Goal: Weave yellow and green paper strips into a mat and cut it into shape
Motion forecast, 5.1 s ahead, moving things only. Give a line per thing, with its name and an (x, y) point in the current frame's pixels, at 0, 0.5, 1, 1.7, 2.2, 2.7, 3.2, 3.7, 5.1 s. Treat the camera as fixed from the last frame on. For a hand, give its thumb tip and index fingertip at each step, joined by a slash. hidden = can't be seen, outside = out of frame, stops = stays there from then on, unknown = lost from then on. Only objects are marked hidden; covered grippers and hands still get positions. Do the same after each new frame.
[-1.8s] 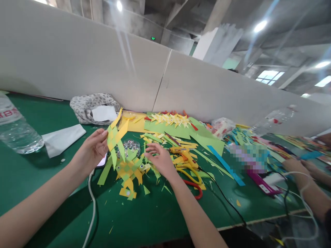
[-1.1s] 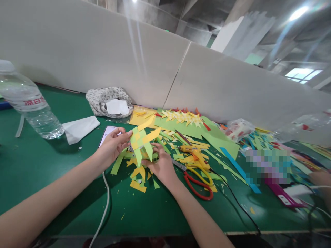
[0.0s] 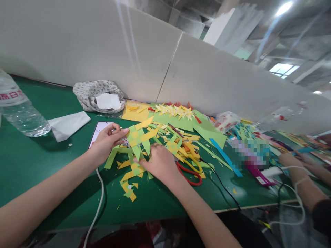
yellow-green woven paper fish: (137, 136) (133, 132) (133, 137) (138, 141) (138, 140) (132, 141) (138, 154) (137, 158) (128, 144)
yellow-green woven paper fish: (175, 147) (175, 147) (175, 147) (177, 142) (172, 150) (159, 161) stops
yellow-green woven paper fish: (138, 167) (137, 165) (152, 151) (147, 162) stops
yellow hot glue gun: (189, 147) (189, 147) (189, 147) hidden hidden (187, 143) (192, 137) (170, 141) (185, 142)
left hand: (128, 130)/(120, 132) (126, 129)/(122, 126) (126, 135)/(128, 127) (132, 136)/(135, 133) (133, 141)/(132, 133) (135, 141)/(134, 136) (144, 156)/(142, 150) (145, 153)/(144, 155) (137, 141)/(135, 141)
right hand: (137, 158)/(148, 156) (133, 162)/(143, 153) (153, 147)/(155, 147) (179, 143)/(185, 146) (180, 144)/(187, 146) (184, 145)/(192, 145) (188, 141)/(199, 136) (171, 149)/(180, 140) (184, 144)/(193, 140)

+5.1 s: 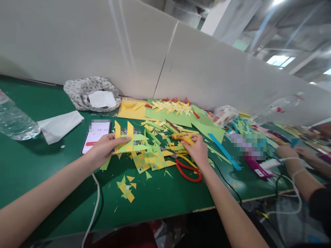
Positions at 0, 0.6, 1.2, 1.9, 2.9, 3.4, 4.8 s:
yellow-green woven paper fish: (125, 143) (129, 147) (133, 157) (135, 161) (133, 160) (120, 142) (108, 172)
yellow-green woven paper fish: (157, 160) (160, 154) (164, 148) (153, 151) (150, 150) (135, 129) (128, 170)
yellow-green woven paper fish: (142, 162) (142, 162) (142, 162) hidden hidden (145, 158) (165, 167)
left hand: (133, 139)/(132, 139) (136, 143)/(137, 143) (141, 151)/(141, 152) (143, 156)/(144, 154) (142, 154)/(141, 155) (129, 133)/(128, 134) (117, 169)/(114, 157)
right hand: (183, 140)/(192, 135) (159, 161)/(165, 148) (163, 145)/(165, 138) (152, 150)/(157, 141) (148, 152)/(155, 143) (144, 164)/(154, 154) (164, 165)/(166, 157)

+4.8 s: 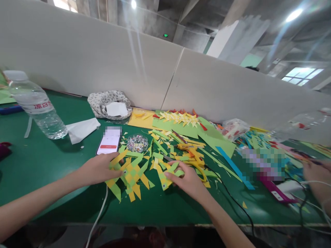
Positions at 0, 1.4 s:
yellow-green woven paper fish: (167, 174) (167, 182)
yellow hot glue gun: (190, 149) (164, 158)
left hand: (124, 171)/(122, 160) (131, 188)/(141, 180)
right hand: (166, 172)/(169, 165) (167, 165)/(171, 154)

